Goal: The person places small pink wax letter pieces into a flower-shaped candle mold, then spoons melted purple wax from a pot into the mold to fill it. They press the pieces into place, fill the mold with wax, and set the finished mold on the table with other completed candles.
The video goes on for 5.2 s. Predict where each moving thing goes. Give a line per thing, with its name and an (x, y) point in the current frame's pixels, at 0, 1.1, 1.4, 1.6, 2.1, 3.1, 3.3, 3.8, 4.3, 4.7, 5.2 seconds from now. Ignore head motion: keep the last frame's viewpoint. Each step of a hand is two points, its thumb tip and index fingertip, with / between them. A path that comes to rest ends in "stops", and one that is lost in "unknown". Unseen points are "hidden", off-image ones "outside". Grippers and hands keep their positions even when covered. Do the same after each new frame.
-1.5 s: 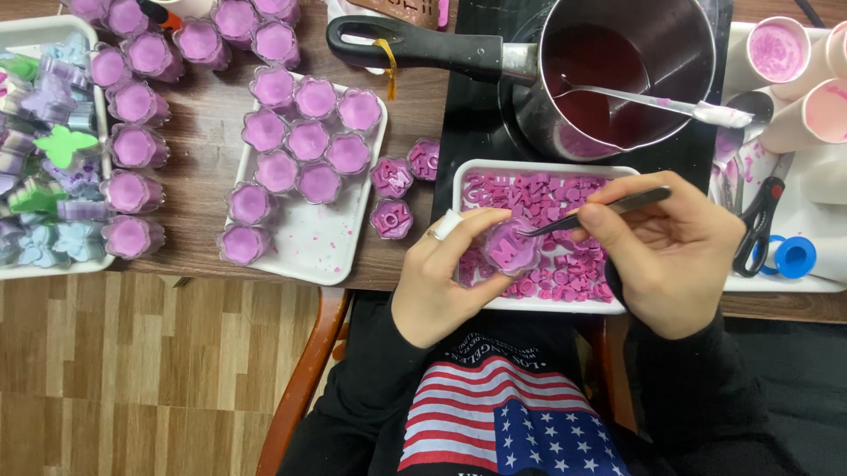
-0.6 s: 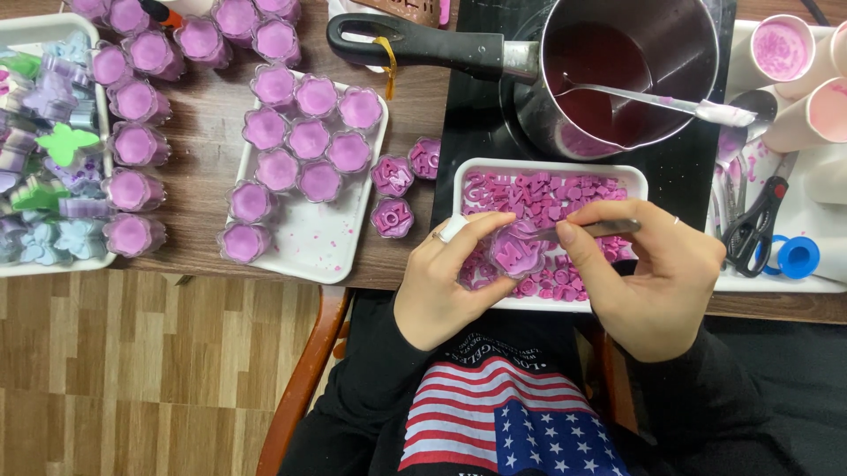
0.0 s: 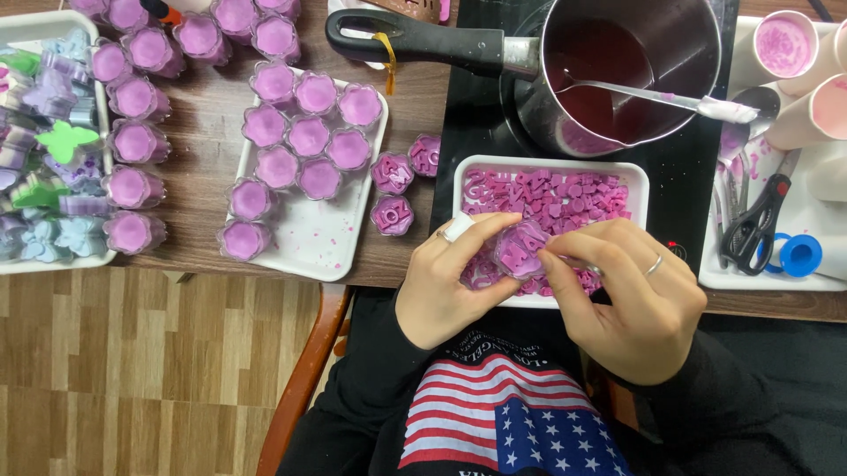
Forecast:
flower-shaped candle mold with pink letters: (520, 250) (520, 255) (521, 260) (521, 261) (524, 265) (525, 269) stops
black metal tweezers: (577, 263) (601, 255) (601, 269) (610, 272) (561, 285) (562, 282) (561, 280) (564, 279) (559, 270) (562, 264) (566, 270)
left hand: (519, 279)/(518, 214) (514, 286)/(515, 219) (513, 289)/(519, 223) (511, 291)/(519, 224) (513, 295)/(526, 228) (516, 299)/(528, 232) stops
right hand: (542, 248)/(559, 241) (584, 245)/(598, 240) (575, 256)/(589, 252) (585, 253)/(603, 249) (565, 299)/(581, 286) (567, 291)/(580, 283) (568, 290)/(580, 282) (568, 288)/(583, 283) (563, 283)/(579, 271) (568, 273)/(584, 264) (579, 280)/(592, 274)

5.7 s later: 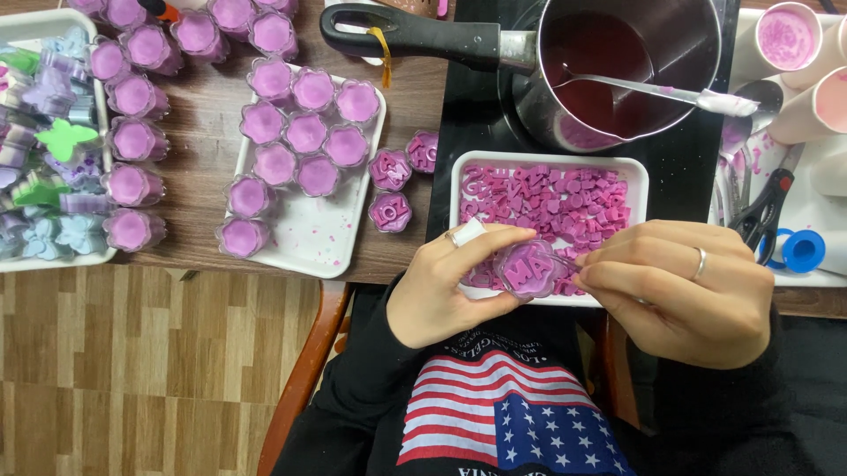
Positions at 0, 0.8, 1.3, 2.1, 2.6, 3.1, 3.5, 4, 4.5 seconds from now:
flower-shaped candle mold with pink letters: (528, 268) (529, 270) (527, 269) (489, 225) (471, 214) (489, 221) (500, 218) (530, 204) (532, 189)
black metal tweezers: (569, 266) (561, 260) (566, 267) (616, 239) (615, 238) (611, 249) (602, 255) (594, 246) (599, 253)
left hand: (522, 298)/(531, 229) (520, 299)/(532, 231) (521, 299)/(530, 231) (487, 256)/(481, 186) (481, 243)/(447, 170) (497, 251)/(479, 186) (509, 252)/(488, 185) (528, 243)/(517, 164) (528, 227)/(523, 145)
right hand: (577, 275)/(590, 269) (568, 275)/(580, 263) (573, 280)/(586, 271) (604, 236)/(618, 224) (593, 241)/(598, 231) (605, 260)/(603, 238) (600, 271)/(607, 252) (604, 257)/(614, 236) (705, 155)/(774, 90)

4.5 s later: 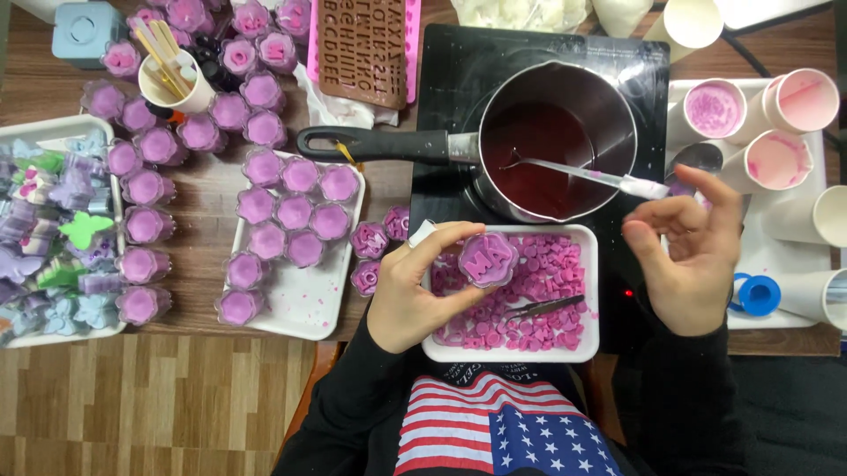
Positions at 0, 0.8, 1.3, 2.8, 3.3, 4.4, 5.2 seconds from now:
flower-shaped candle mold with pink letters: (488, 259) (490, 243) (443, 210) (517, 183) (523, 171) stops
long metal spoon with white-wrapped handle: (588, 173) (565, 156) (631, 147) (674, 158) (669, 188) (660, 206) (663, 219)
left hand: (489, 289)/(478, 226) (495, 279)/(481, 213) (457, 243)/(431, 183) (529, 219)/(500, 154) (538, 205)/(508, 140) stops
right hand: (631, 224)/(678, 173) (597, 165)/(586, 144) (676, 159)/(662, 152) (815, 183)/(771, 194) (816, 204)/(771, 221) (825, 222)/(777, 231) (830, 242)/(789, 234)

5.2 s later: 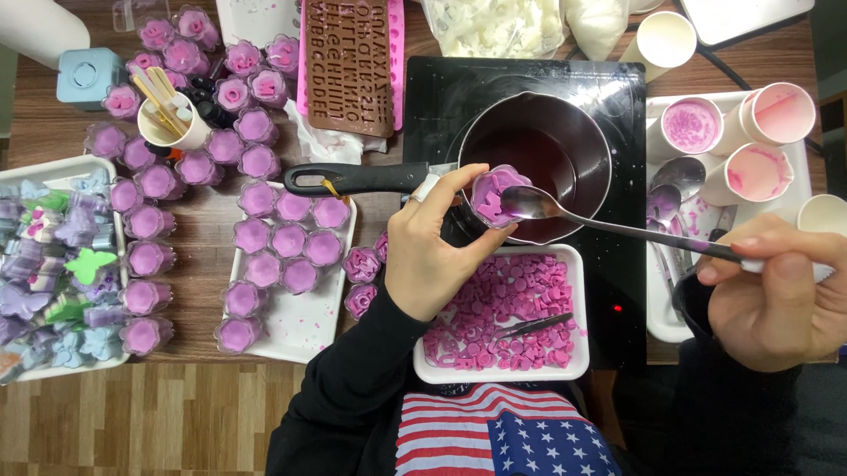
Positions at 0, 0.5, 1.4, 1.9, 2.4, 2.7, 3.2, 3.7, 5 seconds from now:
flower-shaped candle mold with pink letters: (500, 197) (500, 199) (500, 205) (502, 205) (501, 205) (502, 205) (501, 204) (503, 219) (498, 222)
long metal spoon with white-wrapped handle: (639, 233) (651, 232) (644, 243) (647, 248) (643, 255) (644, 255) (660, 244) (659, 183) (578, 194)
left hand: (510, 226)/(484, 166) (510, 226)/(485, 169) (503, 232)/(487, 173) (504, 231)/(488, 172) (504, 234)/(488, 173) (507, 232)/(488, 173) (498, 233)/(484, 173) (514, 260)/(491, 187) (502, 254)/(488, 185)
right hand: (792, 252)/(755, 246) (826, 268)/(775, 258) (807, 293)/(754, 259) (823, 300)/(761, 270) (810, 313)/(746, 276) (800, 311)/(737, 274) (821, 277)/(776, 273) (780, 198)/(751, 203) (644, 181)/(622, 190)

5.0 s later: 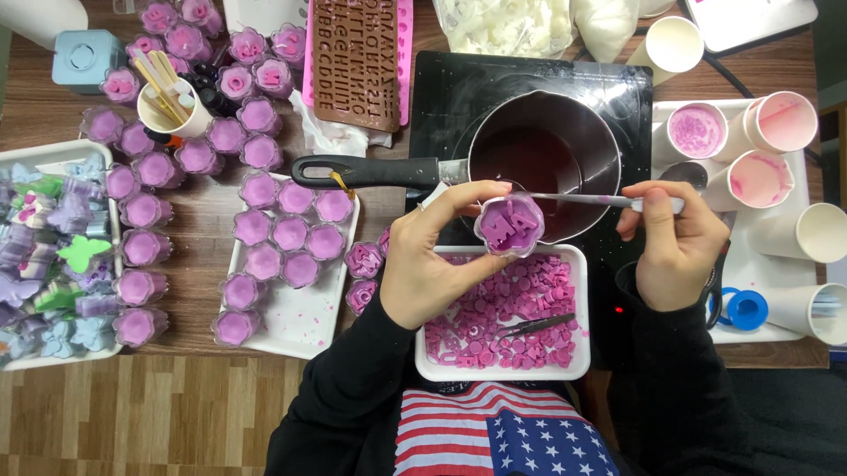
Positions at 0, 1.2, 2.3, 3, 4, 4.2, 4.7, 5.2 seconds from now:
flower-shaped candle mold with pink letters: (511, 225) (517, 214) (516, 212) (508, 212) stops
long metal spoon with white-wrapped handle: (586, 198) (656, 204) (648, 241) (672, 194) (590, 203) (607, 198) (627, 190) (629, 188)
left hand: (513, 257)/(502, 188) (524, 253)/(504, 183) (520, 246)/(503, 179) (512, 246)/(495, 183) (496, 236)/(488, 182) (502, 238)/(486, 183) (504, 245)/(491, 186) (495, 240)/(490, 185)
right hand: (654, 188)/(630, 196) (813, 214)/(764, 232) (824, 311)/(771, 270) (822, 233)/(763, 236) (659, 192)/(636, 202) (684, 188)/(659, 200) (728, 194)/(701, 210) (732, 195)/(704, 211)

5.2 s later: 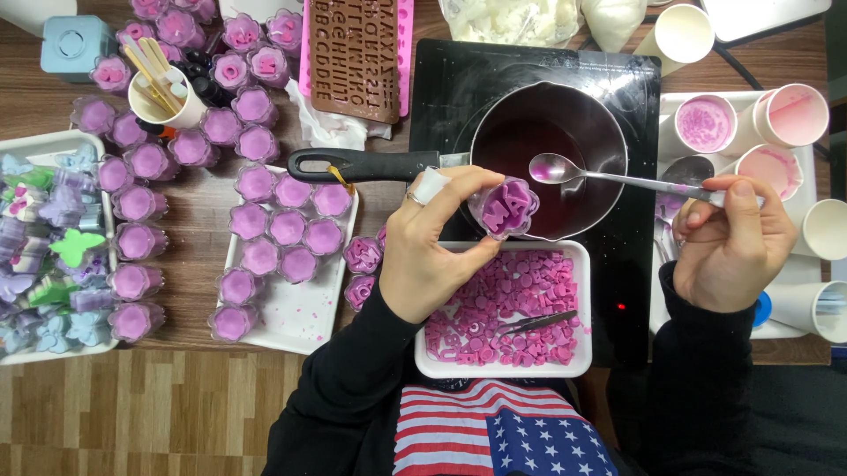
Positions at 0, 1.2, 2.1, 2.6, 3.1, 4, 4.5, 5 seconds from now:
flower-shaped candle mold with pink letters: (506, 208) (506, 203) (510, 208) (511, 221) (514, 223) (525, 214) (532, 220) (535, 226)
long metal spoon with white-wrapped handle: (635, 181) (653, 209) (666, 216) (624, 188) (595, 187) (680, 169) hidden hidden
left hand: (498, 234)/(494, 178) (509, 234)/(498, 170) (508, 243)/(500, 175) (514, 257)/(499, 187) (515, 258)/(504, 189) (516, 255)/(516, 168) (514, 258)/(509, 164) (517, 264)/(517, 166)
right hand: (742, 189)/(713, 206) (810, 204)/(757, 226) (834, 215)/(773, 232) (710, 184)/(686, 196) (668, 171)/(642, 183) (840, 188)/(791, 203) unknown

